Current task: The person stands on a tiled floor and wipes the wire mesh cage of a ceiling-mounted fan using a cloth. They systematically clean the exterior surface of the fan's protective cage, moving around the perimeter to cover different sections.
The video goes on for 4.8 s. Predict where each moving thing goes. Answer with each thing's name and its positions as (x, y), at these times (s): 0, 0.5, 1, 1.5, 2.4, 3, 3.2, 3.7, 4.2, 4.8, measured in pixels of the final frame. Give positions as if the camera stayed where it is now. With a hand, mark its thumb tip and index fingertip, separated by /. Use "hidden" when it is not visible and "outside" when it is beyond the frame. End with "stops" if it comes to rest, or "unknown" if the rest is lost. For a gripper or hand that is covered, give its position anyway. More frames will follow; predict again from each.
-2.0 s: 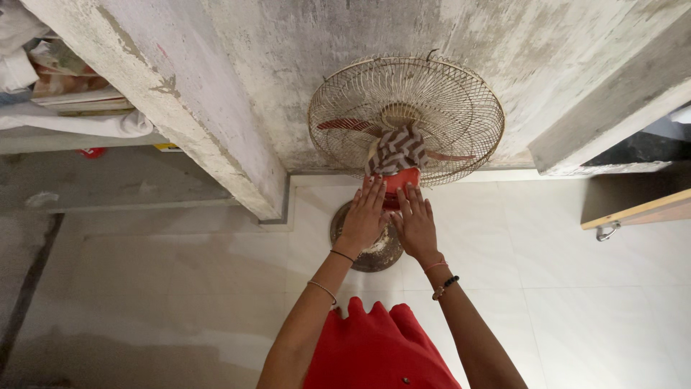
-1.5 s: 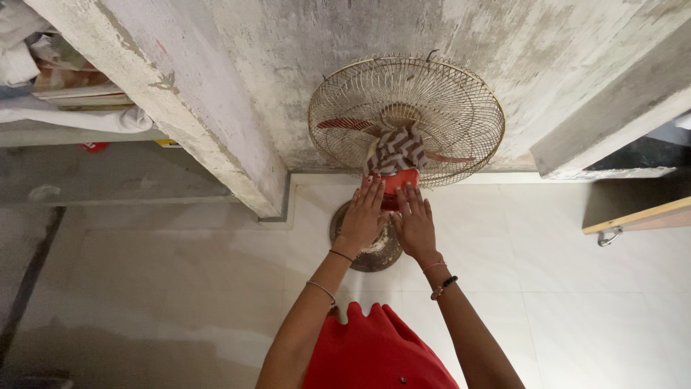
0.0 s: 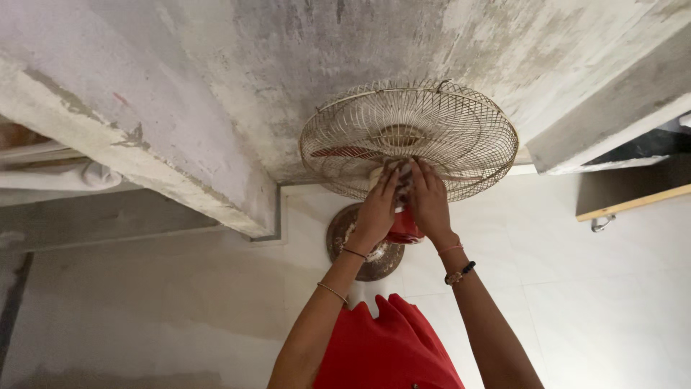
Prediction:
brown and white patterned cloth: (403, 179) (408, 184) (429, 94) (430, 119) (395, 133) (359, 133) (355, 142) (319, 123) (330, 153) (303, 126)
left hand: (394, 198)/(394, 171) (400, 197)/(405, 183) (418, 123)/(427, 96) (415, 147)/(419, 135) (379, 151)/(386, 126) (343, 151)/(348, 124) (346, 166)/(350, 138) (312, 152)/(310, 127) (323, 174)/(322, 150) (303, 152)/(294, 131)
right hand: (412, 189)/(414, 161) (412, 201)/(413, 185) (430, 119)/(436, 98) (434, 143)/(432, 132) (408, 144)/(397, 127) (371, 147)/(359, 127) (375, 160)/(363, 145) (325, 141)/(313, 120) (341, 168)/(329, 151) (308, 150)/(296, 130)

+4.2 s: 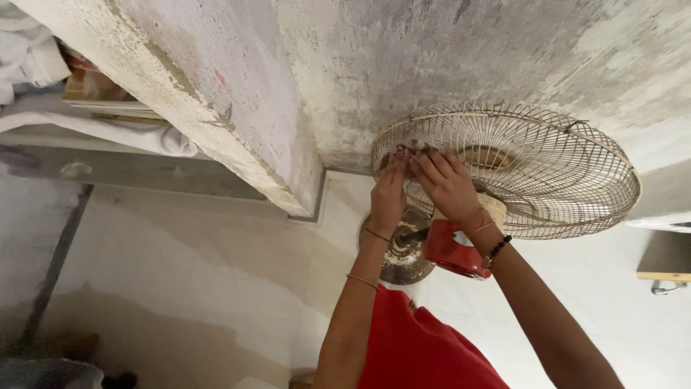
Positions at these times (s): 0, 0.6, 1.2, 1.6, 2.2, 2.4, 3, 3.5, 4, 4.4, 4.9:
brown and white patterned cloth: (412, 159) (387, 123) (395, 163) (375, 136) (383, 167) (377, 152) (375, 164) (384, 144) (401, 148) (424, 155) (439, 137)
left hand: (398, 180)/(405, 155) (381, 151)/(376, 128) (383, 171)/(379, 152) (370, 159)/(366, 144) (379, 179)/(374, 166) (373, 167)/(367, 154) (378, 175)/(370, 161) (386, 153)/(379, 139) (402, 177)/(399, 158) (421, 175)/(419, 157) (426, 154)/(433, 128)
right hand: (424, 179)/(415, 159) (390, 152)/(382, 128) (405, 185)/(396, 169) (372, 160)/(367, 139) (399, 201)/(385, 185) (384, 182)/(366, 159) (390, 188)/(375, 167) (398, 155)/(388, 133) (418, 183)/(408, 167) (442, 177)/(432, 158) (460, 176)/(450, 147)

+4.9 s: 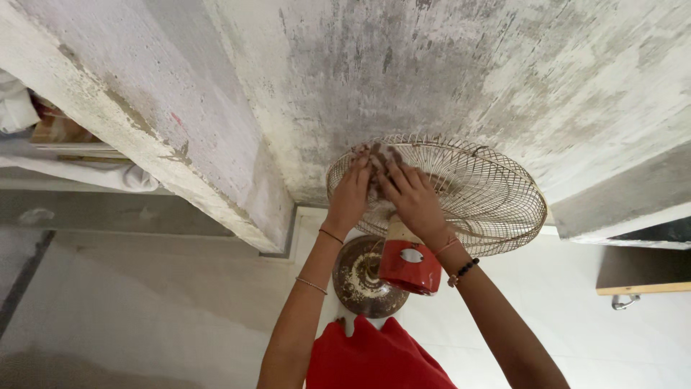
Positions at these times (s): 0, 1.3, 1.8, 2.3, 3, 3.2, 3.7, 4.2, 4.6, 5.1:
brown and white patterned cloth: (375, 168) (429, 176) (471, 172) (471, 188) (502, 201) (512, 202) (531, 200) (544, 215) (533, 226) (543, 224)
left hand: (367, 182)/(369, 161) (417, 187)/(429, 167) (464, 188)/(474, 166) (460, 206)/(475, 186) (491, 221)/(509, 203) (499, 218)/(526, 200) (518, 221)/(545, 203) (525, 230)/(552, 212) (509, 238)/(544, 228) (531, 239)/(552, 223)
right hand: (395, 200)/(383, 175) (445, 201)/(437, 188) (495, 191)/(492, 176) (496, 210)/(489, 199) (521, 222)/(520, 214) (531, 225)/(530, 217) (549, 228)/(549, 217) (556, 238)/(556, 227) (530, 249)/(540, 235) (538, 249)/(548, 236)

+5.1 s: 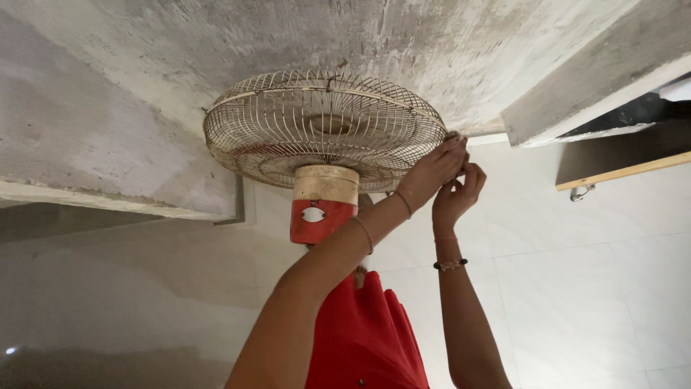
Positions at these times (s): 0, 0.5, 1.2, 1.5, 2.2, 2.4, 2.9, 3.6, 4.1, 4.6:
brown and white patterned cloth: (455, 147) (445, 165) (442, 170) (438, 169) (448, 150) (443, 163) (420, 131) (367, 148) (286, 110) (292, 142)
left hand: (443, 168)/(463, 145) (428, 179)/(439, 166) (426, 186)/(433, 175) (420, 182)/(440, 172) (427, 177)/(441, 164) (416, 183)/(426, 173) (412, 164)/(428, 154) (365, 177)/(375, 165) (286, 138)/(289, 119) (290, 162)/(292, 141)
right hand: (453, 177)/(461, 161) (433, 182)/(443, 175) (429, 186)/(437, 181) (433, 191)/(441, 180) (440, 181)/(446, 163) (427, 191)/(431, 176) (432, 160)/(442, 140) (389, 173)/(383, 160) (317, 135)/(296, 117) (320, 164)/(297, 155)

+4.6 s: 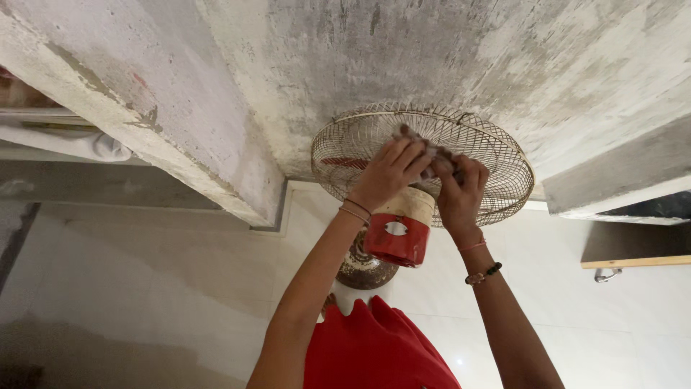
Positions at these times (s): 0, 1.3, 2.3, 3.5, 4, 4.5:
brown and white patterned cloth: (428, 152) (348, 139) (324, 156) (323, 167) (347, 179) (354, 159)
left hand: (413, 169)/(428, 152) (337, 154)/(333, 133) (320, 173)/(315, 164) (318, 180)/(312, 166) (348, 191)/(347, 176) (348, 170)/(344, 148)
right hand: (447, 174)/(435, 163) (355, 155)/(346, 139) (336, 175)/(321, 160) (327, 178)/(318, 167) (352, 188)/(350, 183) (365, 176)/(358, 160)

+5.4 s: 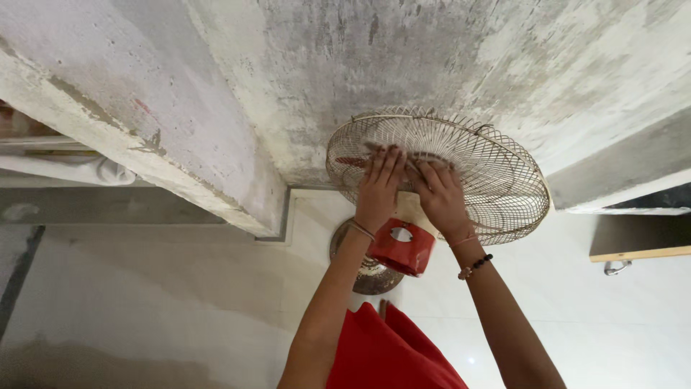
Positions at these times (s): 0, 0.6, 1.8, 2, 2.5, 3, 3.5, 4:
brown and white patterned cloth: (410, 164) (443, 172) (451, 136) (434, 142) (439, 173) (438, 197) (519, 167) (476, 200)
left hand: (398, 179)/(402, 151) (426, 186)/(439, 154) (431, 159)/(446, 123) (415, 181)/(446, 165) (429, 177)/(435, 164) (421, 203)/(425, 191) (509, 175)/(517, 164) (467, 206)/(459, 197)
right hand: (421, 181)/(410, 166) (463, 187)/(459, 177) (464, 161)/(470, 140) (452, 175)/(458, 158) (458, 184)/(458, 177) (453, 199)/(448, 191) (519, 175)/(523, 163) (479, 205)/(480, 195)

